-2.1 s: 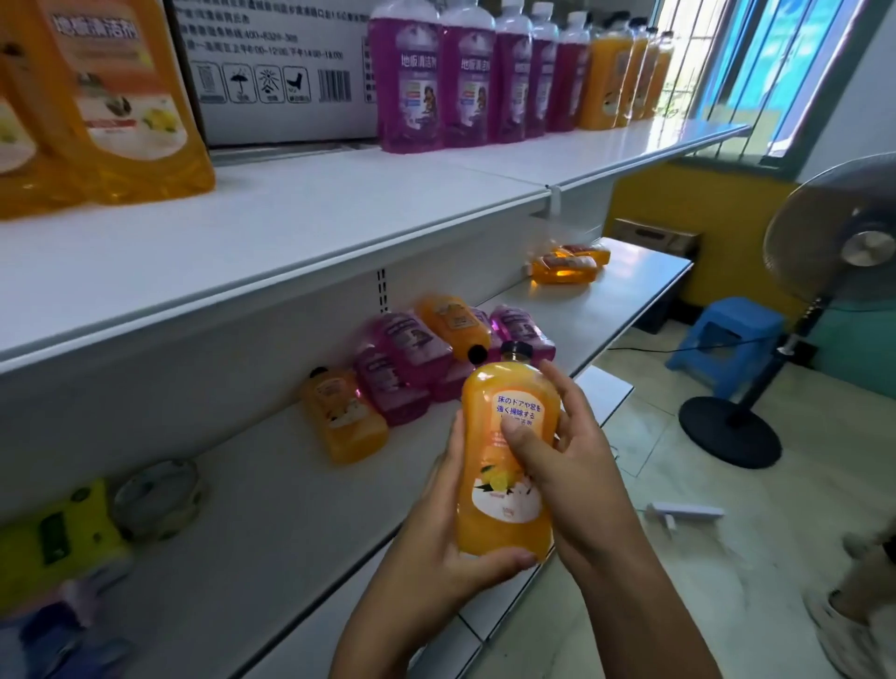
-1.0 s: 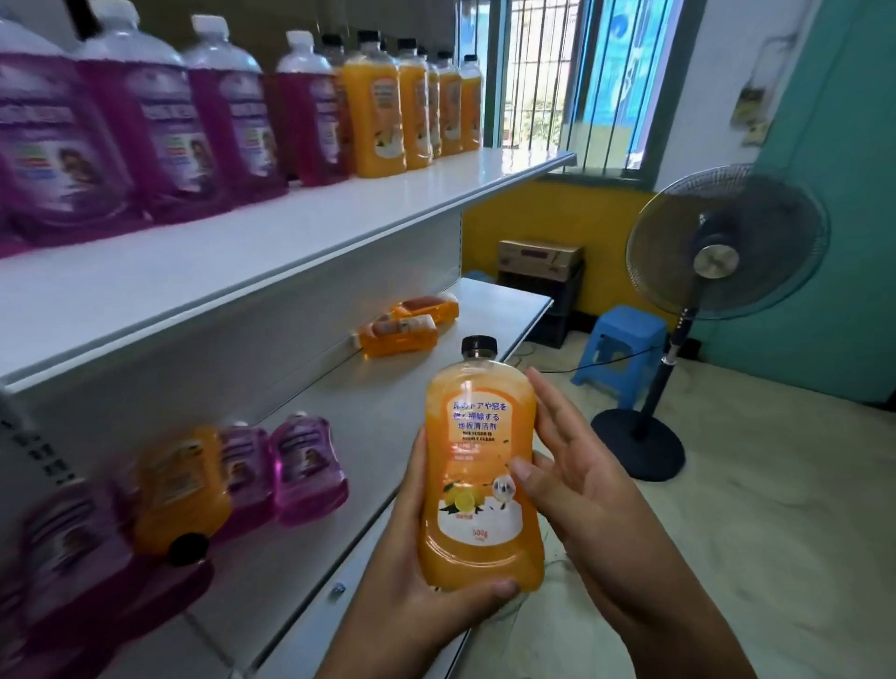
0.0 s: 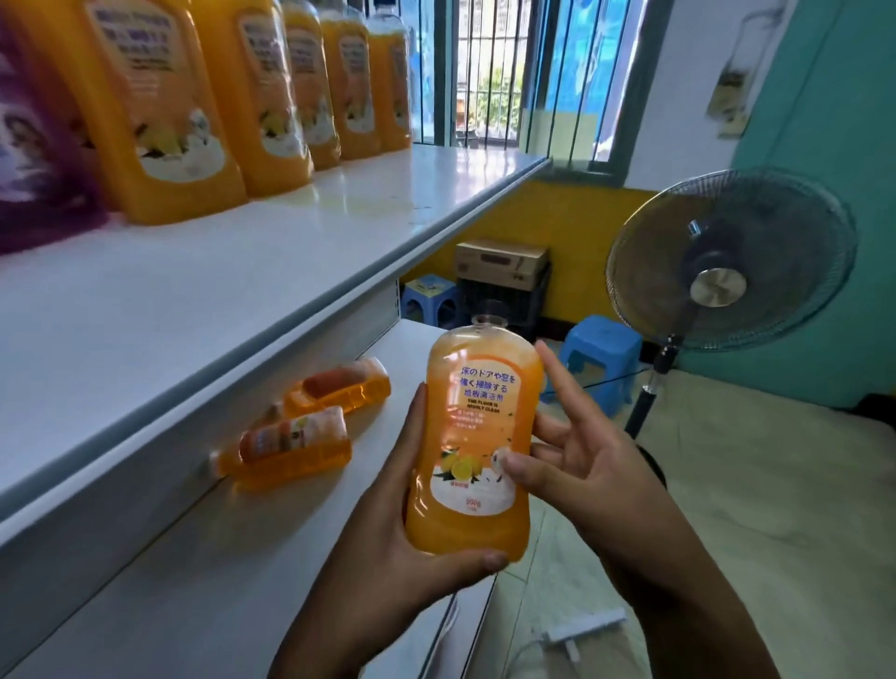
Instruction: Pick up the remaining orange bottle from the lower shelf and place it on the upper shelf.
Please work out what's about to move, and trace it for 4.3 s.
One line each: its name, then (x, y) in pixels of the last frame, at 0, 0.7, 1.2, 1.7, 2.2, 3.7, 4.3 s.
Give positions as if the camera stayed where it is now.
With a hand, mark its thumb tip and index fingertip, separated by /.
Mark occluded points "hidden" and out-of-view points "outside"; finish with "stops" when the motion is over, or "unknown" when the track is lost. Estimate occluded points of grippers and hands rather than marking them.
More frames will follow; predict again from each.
orange bottle with black cap: (476, 437) (549, 302) (604, 139) (473, 79) (346, 82) (355, 117) (355, 117)
amber bottle with white cap: (287, 449) (287, 449) (287, 449) (287, 449) (287, 449) (289, 452) (378, 471)
left hand: (509, 567)/(427, 392) (615, 388)/(520, 275) (651, 247)/(588, 64) (506, 186)/(446, 215) (507, 185)/(430, 174) (361, 436)/(270, 452) (442, 446)/(360, 436)
right hand: (499, 458)/(546, 337) (558, 316)/(615, 196) (624, 173)/(658, 15) (463, 124)/outside (355, 119)/outside (271, 434)/(253, 409) (366, 455)/(357, 437)

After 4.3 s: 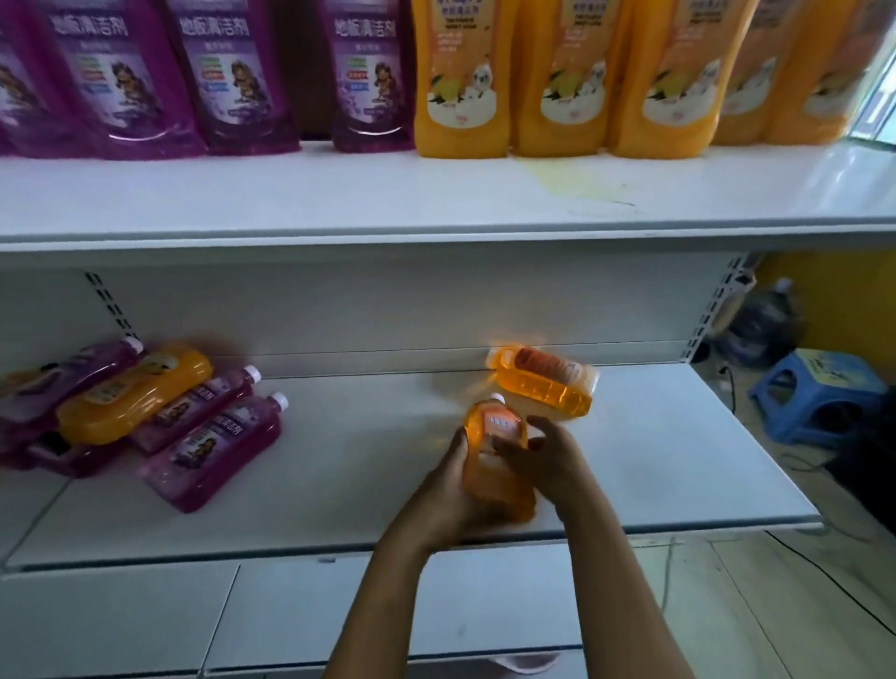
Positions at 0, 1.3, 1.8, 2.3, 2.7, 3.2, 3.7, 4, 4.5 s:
amber bottle with white cap: (498, 459) outside outside outside outside outside outside hidden outside
left hand: (531, 483)/(495, 414) outside outside outside outside outside outside outside outside
right hand: (493, 436)/(509, 419) (27, 465)/(120, 381) outside outside outside outside outside unknown

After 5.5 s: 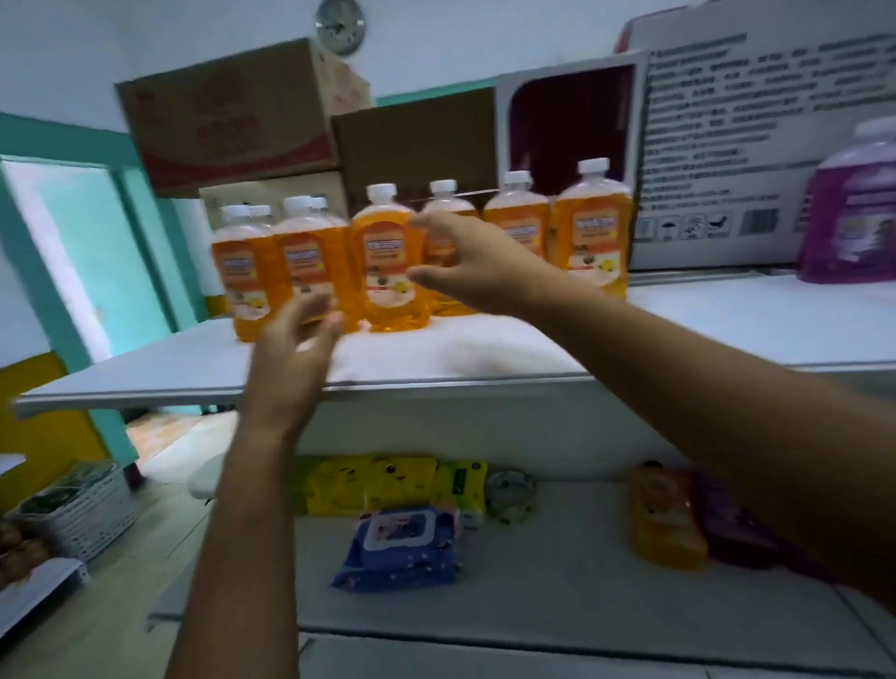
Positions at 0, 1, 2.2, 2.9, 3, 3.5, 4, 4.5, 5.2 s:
orange bottle with black cap: (873, 499) (873, 499) outside outside outside (712, 496) (715, 592) outside outside
left hand: (346, 313)/(344, 293) outside/(890, 491) outside/(865, 479) outside outside/(859, 491) (710, 513)/(683, 468) (735, 657)/(665, 562) outside/(834, 606) outside
right hand: (409, 272)/(409, 214) outside outside outside outside (723, 507)/(718, 490) (742, 617)/(789, 512) outside outside

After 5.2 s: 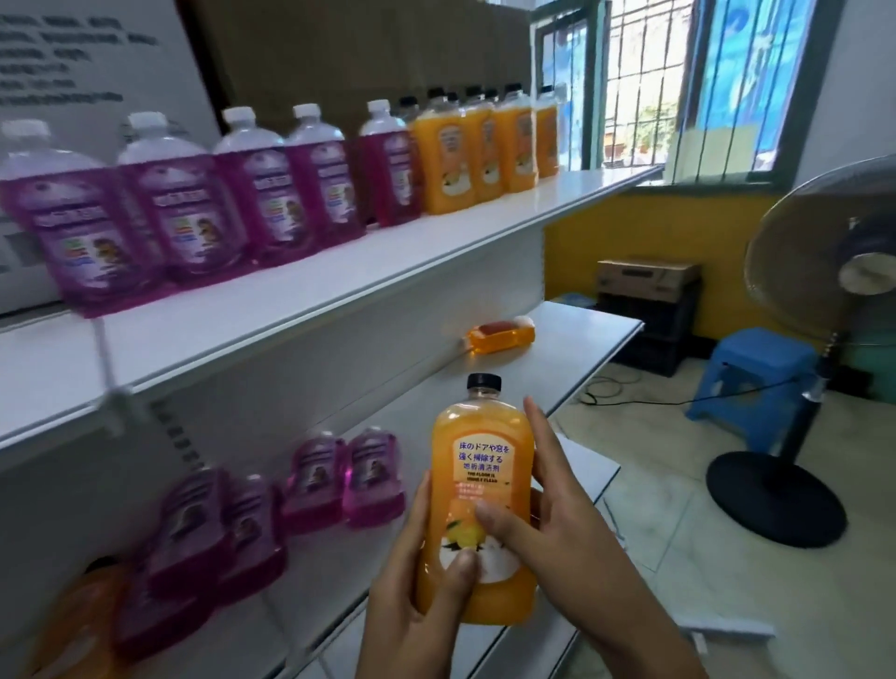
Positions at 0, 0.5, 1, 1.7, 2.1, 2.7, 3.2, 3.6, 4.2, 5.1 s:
orange bottle with black cap: (479, 504) (639, 361) (642, 238) (646, 114) (591, 131) (544, 137) (565, 149) stops
amber bottle with white cap: (500, 336) (500, 336) (500, 336) (500, 336) (500, 336) (500, 336) (500, 336) (500, 336) (505, 334) (541, 340)
left hand: (486, 564)/(433, 471) (649, 380)/(600, 347) (657, 260)/(617, 224) (659, 143)/(622, 91) (604, 172)/(576, 149) (605, 166)/(585, 165) (613, 248)/(604, 244) (540, 348)/(528, 340) (494, 358)/(487, 318) (539, 346)/(512, 324)
right hand: (473, 493)/(540, 391) (666, 350)/(684, 294) (648, 247)/(694, 182) (650, 131)/(665, 57) (595, 147)/(609, 76) (556, 150)/(561, 92) (664, 212)/(647, 207) (553, 337)/(537, 307) (524, 339)/(499, 315) (558, 351)/(542, 336)

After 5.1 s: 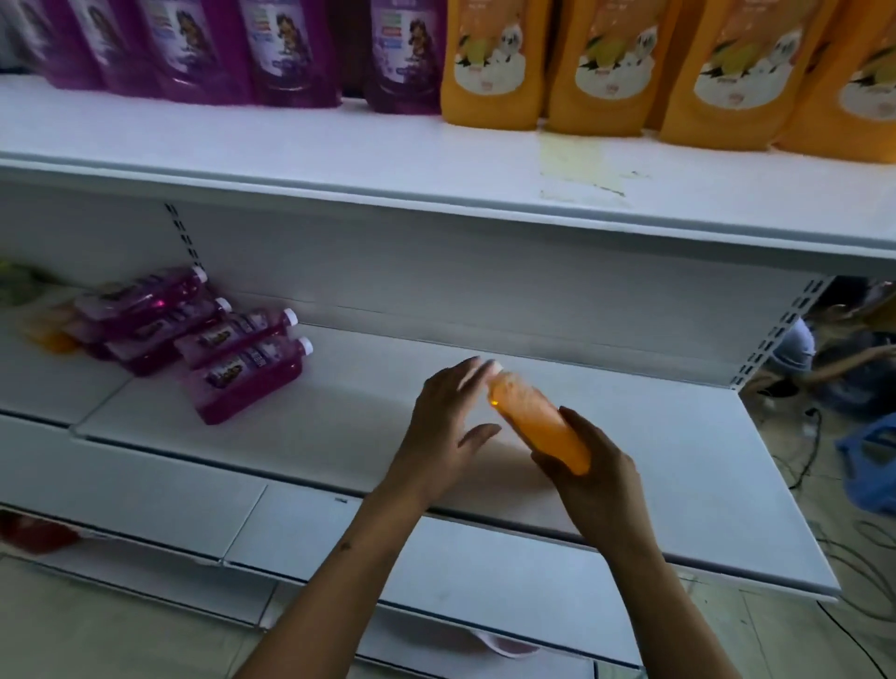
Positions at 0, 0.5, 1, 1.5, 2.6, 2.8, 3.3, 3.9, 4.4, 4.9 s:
amber bottle with white cap: (538, 420) (233, 374) outside outside outside outside outside outside outside outside
left hand: (498, 424)/(490, 363) (280, 431)/(234, 363) outside outside outside outside outside outside outside outside
right hand: (533, 457)/(553, 418) (296, 371)/(282, 377) outside outside outside outside outside outside outside outside

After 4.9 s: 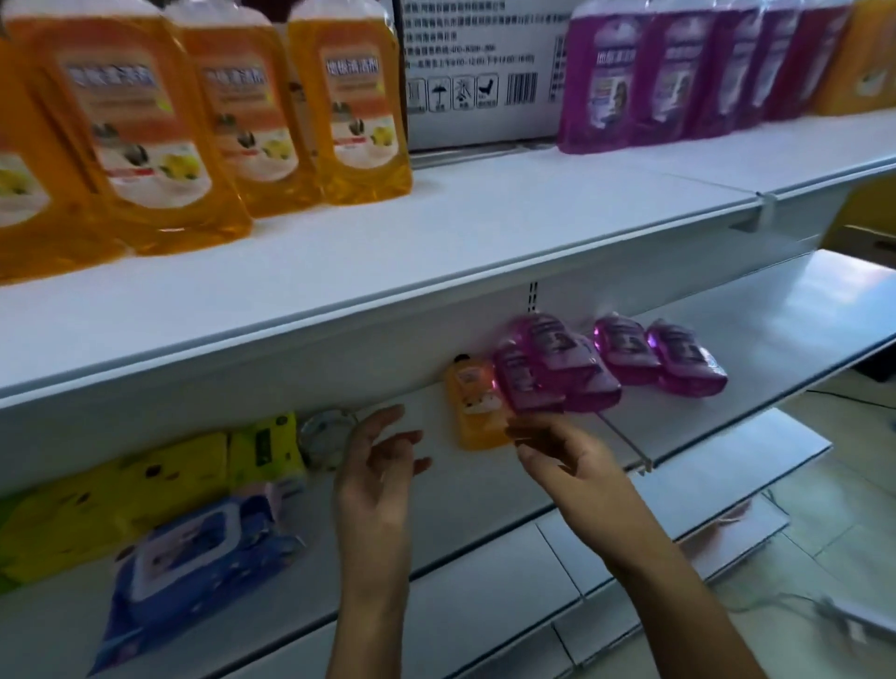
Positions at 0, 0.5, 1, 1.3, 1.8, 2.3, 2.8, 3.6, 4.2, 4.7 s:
orange bottle with black cap: (477, 403) (477, 403) (476, 408) (475, 436) (473, 489) (565, 510) (798, 537) outside outside outside
left hand: (396, 440)/(399, 407) (467, 420)/(448, 395) (466, 409)/(456, 396) (464, 437)/(438, 423) (465, 495)/(440, 463) (577, 551)/(508, 479) (842, 635)/(750, 516) outside/(879, 448) outside outside
right hand: (519, 449)/(503, 427) (511, 422)/(495, 379) (502, 431)/(484, 413) (489, 429)/(484, 407) (467, 476)/(474, 447) (563, 517)/(609, 413) (814, 550)/outside outside outside outside

